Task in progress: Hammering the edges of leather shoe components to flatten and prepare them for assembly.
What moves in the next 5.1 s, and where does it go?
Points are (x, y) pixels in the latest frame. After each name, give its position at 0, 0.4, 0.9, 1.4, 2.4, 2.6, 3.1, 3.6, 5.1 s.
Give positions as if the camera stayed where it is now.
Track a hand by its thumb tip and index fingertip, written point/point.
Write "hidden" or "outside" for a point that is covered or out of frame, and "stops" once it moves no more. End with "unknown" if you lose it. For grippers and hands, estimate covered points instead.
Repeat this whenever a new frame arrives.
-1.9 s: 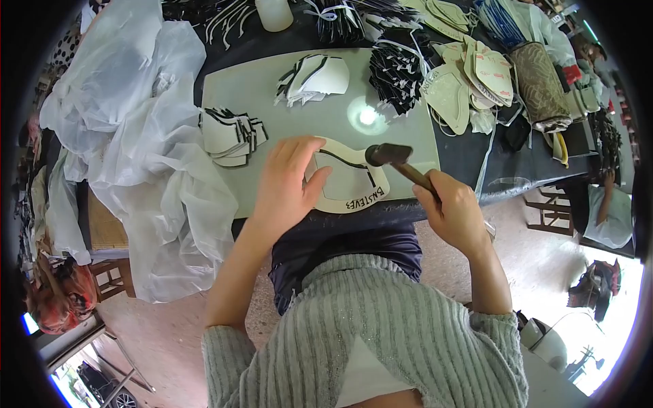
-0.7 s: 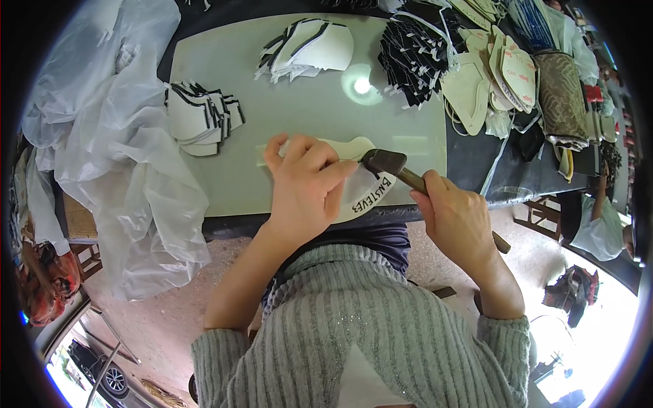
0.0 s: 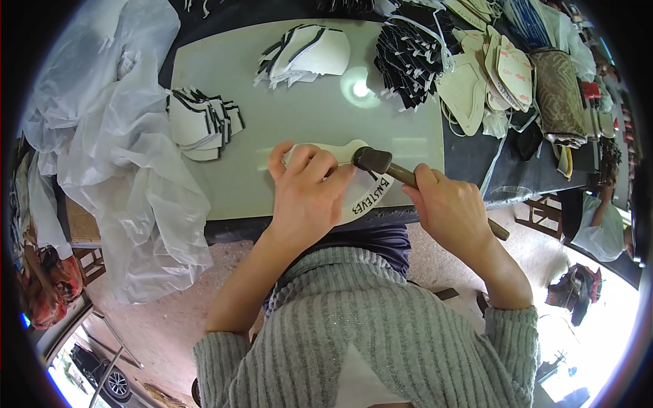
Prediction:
wooden-handled hammer: (402, 174) (408, 173) (398, 183) (394, 164) (376, 176) (373, 177) (365, 178) (377, 161) (353, 170)
white leather piece with black edge: (354, 184) (352, 185) (348, 189) (346, 187) (340, 192) (339, 192) (336, 194) (336, 188) (331, 191)
left hand: (338, 180)/(348, 170) (330, 182)/(339, 174) (333, 180)/(340, 173) (324, 185)/(336, 170) (314, 184)/(327, 172) (314, 183)/(323, 171) (313, 183)/(319, 169) (305, 189)/(307, 175) (306, 192)/(305, 177)
right hand: (406, 188)/(426, 185) (408, 188)/(430, 186) (399, 195)/(420, 191) (386, 176)/(409, 173) (369, 187)/(394, 181) (366, 187)/(391, 182) (358, 189)/(383, 181) (358, 178)/(386, 173) (347, 183)/(373, 176)

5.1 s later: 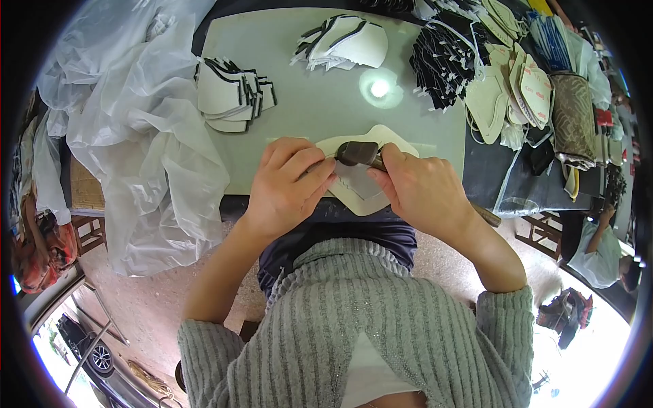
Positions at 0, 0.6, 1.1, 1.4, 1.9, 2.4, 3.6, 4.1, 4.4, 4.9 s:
wooden-handled hammer: (377, 161) (369, 154) (413, 164) (412, 169) (413, 155) (371, 160) (392, 137) (383, 114) (398, 114) (411, 129)
cream template with black lettering: (355, 173) (352, 173) (352, 174) (354, 173) (353, 176) (351, 178) (339, 158) (338, 155) (345, 143) (355, 131)
white leather piece with black edge: (354, 180) (352, 177) (352, 178) (352, 178) (350, 177) (350, 184) (337, 173) (222, 86) stops
white leather piece with black edge: (361, 43) (361, 43) (361, 43) (361, 43) (361, 43) (361, 43) (361, 43) (361, 43) (364, 29) (345, 145)
left hand: (328, 177)/(331, 162) (329, 176)/(330, 165) (321, 160)/(323, 150) (324, 152)/(328, 148) (313, 164)/(307, 136) (320, 165)/(302, 124) (329, 164)/(325, 163) (308, 57)/(290, 32) (350, 52)/(334, 45) (334, 138)/(339, 95)
right hand: (371, 173)/(396, 169) (361, 166)/(387, 157) (404, 174)/(427, 177) (404, 179)/(426, 182) (405, 170)/(427, 172) (372, 169)/(394, 159) (391, 140)/(377, 155) (375, 120)/(373, 138) (387, 116)/(382, 132) (403, 133)/(397, 149)

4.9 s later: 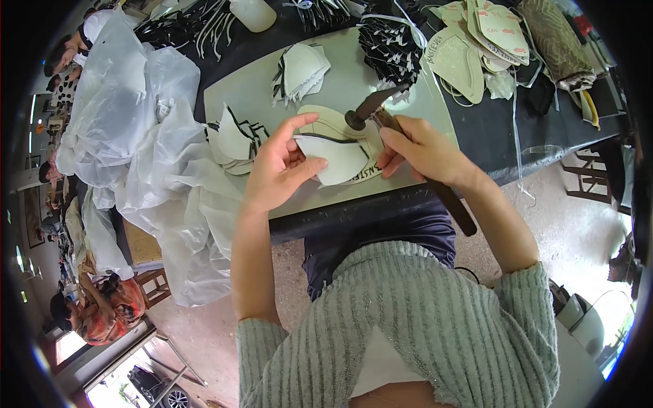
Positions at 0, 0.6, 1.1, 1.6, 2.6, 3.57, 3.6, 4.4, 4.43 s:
wooden-handled hammer: (390, 123) (381, 119) (383, 119) (376, 126) (380, 127) (372, 129) (372, 128) (386, 113) (388, 113)
cream template with black lettering: (342, 144) (346, 159) (347, 159) (348, 161) (350, 161) (345, 160) (344, 160) (352, 169) (350, 169)
white leather piece with black edge: (334, 158) (340, 158) (341, 157) (344, 156) (345, 157) (341, 157) (340, 157) (353, 170) (352, 171)
left hand: (323, 156)/(317, 119) (329, 153)/(314, 118) (330, 155)/(317, 119) (331, 155)/(318, 119) (342, 159)/(321, 126) (334, 162)/(309, 124) (330, 161)/(304, 124) (337, 176)/(325, 148) (335, 177)/(324, 149)
right hand: (382, 130)/(386, 146) (374, 126)/(388, 147) (375, 129)/(388, 148) (371, 147)/(387, 145) (373, 142)/(387, 145) (367, 162)/(384, 143) (368, 163)/(384, 143) (381, 132)/(404, 124) (384, 136)/(407, 129)

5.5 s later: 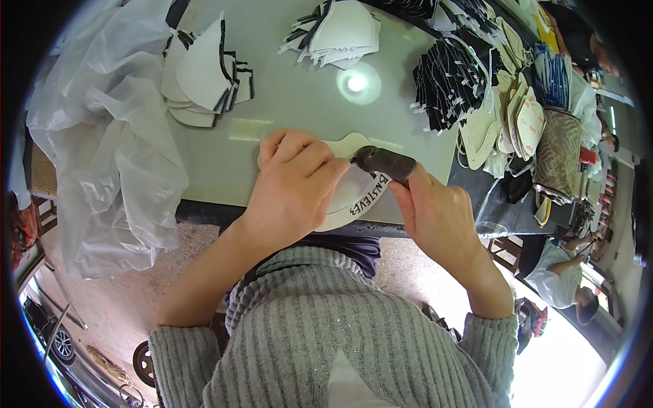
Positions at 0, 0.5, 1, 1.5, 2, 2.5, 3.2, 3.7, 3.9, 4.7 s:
wooden-handled hammer: (402, 173) (396, 174) (395, 175) (394, 178) (395, 178) (385, 183) (373, 187) (382, 185) (368, 181) (386, 187)
white leather piece with black edge: (349, 188) (352, 190) (347, 190) (348, 191) (342, 191) (337, 193) (333, 196) stops
left hand: (331, 182)/(344, 169) (334, 187)/(342, 170) (321, 185)/(337, 170) (322, 186)/(338, 173) (310, 184)/(327, 172) (309, 184)/(323, 169) (302, 185)/(317, 170) (296, 185)/(310, 171) (300, 181)/(312, 170) (291, 188)/(295, 172)
right hand: (388, 186)/(415, 190) (389, 186)/(416, 190) (384, 188)/(414, 191) (384, 189)/(411, 190) (381, 191)/(410, 190) (374, 195)/(401, 193) (364, 197)/(394, 195) (367, 197)/(399, 196) (358, 194)/(390, 193) (357, 196)/(388, 191)

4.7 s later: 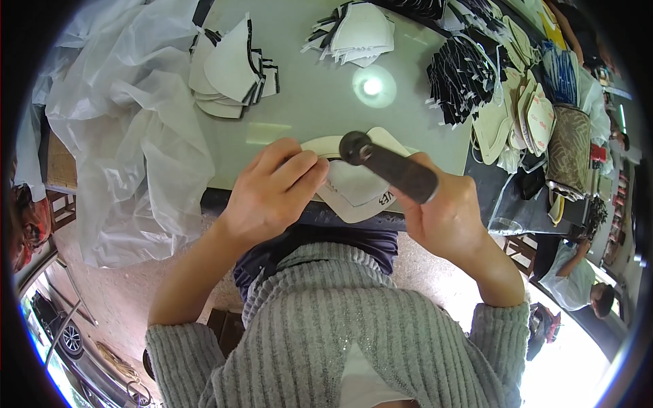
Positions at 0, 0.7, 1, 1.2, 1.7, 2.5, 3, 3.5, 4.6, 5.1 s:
wooden-handled hammer: (405, 177) (379, 165) (374, 166) (370, 163) (369, 166) (402, 189) (402, 158) (403, 156) (400, 152) (414, 136)
cream template with black lettering: (352, 178) (352, 178) (351, 181) (350, 178) (354, 180) (333, 177) (342, 170) (334, 170) (334, 163) (360, 155)
white leather piece with black edge: (353, 183) (352, 184) (351, 186) (351, 185) (353, 186) (328, 175) (337, 177) (255, 90) (220, 67) (220, 67)
left hand: (314, 180)/(318, 164) (315, 179)/(320, 164) (315, 181)/(319, 168) (315, 179)/(316, 167) (315, 171)/(311, 142) (312, 136)/(327, 117) (328, 179)/(320, 165) (228, 77)/(192, 59) (308, 41)/(307, 22) (360, 32)/(346, 0)
right hand: (378, 186)/(407, 181) (370, 181)/(400, 178) (365, 180)/(395, 174) (365, 178)/(394, 172) (365, 181)/(390, 172) (399, 199)/(408, 200) (401, 154)/(386, 176) (402, 153)/(387, 175) (391, 153)/(383, 168) (405, 142)/(405, 158)

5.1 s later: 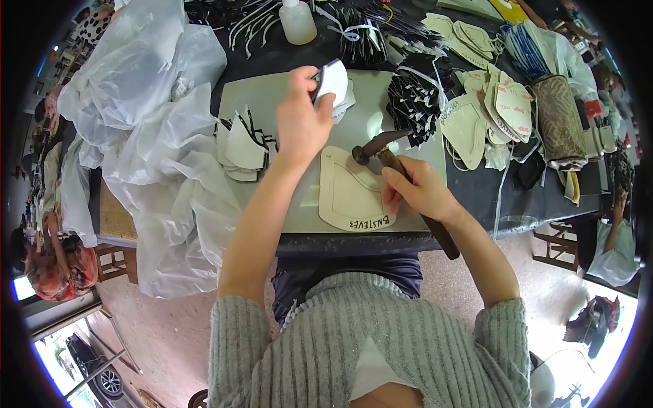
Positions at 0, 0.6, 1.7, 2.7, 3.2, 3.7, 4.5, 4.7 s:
wooden-handled hammer: (393, 165) (386, 153) (384, 155) (385, 155) (384, 165) (395, 169) (410, 199) (412, 195)
cream template with black lettering: (353, 192) (358, 204) (361, 210) (362, 207) (354, 204) (358, 208) (362, 210) (366, 210)
white leather piece with black edge: (332, 84) (355, 200) (359, 206) (363, 205) (353, 203) (358, 208) (370, 211) (374, 211)
left hand: (329, 96)/(311, 75) (353, 198)/(366, 185) (357, 197)/(353, 175) (358, 200)/(351, 177) (340, 201)/(325, 177) (340, 210)/(338, 186) (357, 202)/(363, 195) (359, 211)/(368, 199)
right hand: (385, 171)/(392, 185) (376, 160)/(387, 177) (375, 160)/(387, 174) (374, 170)/(390, 180) (378, 197)/(394, 177) (389, 189)/(405, 179) (407, 211)/(425, 208) (409, 208)/(426, 204)

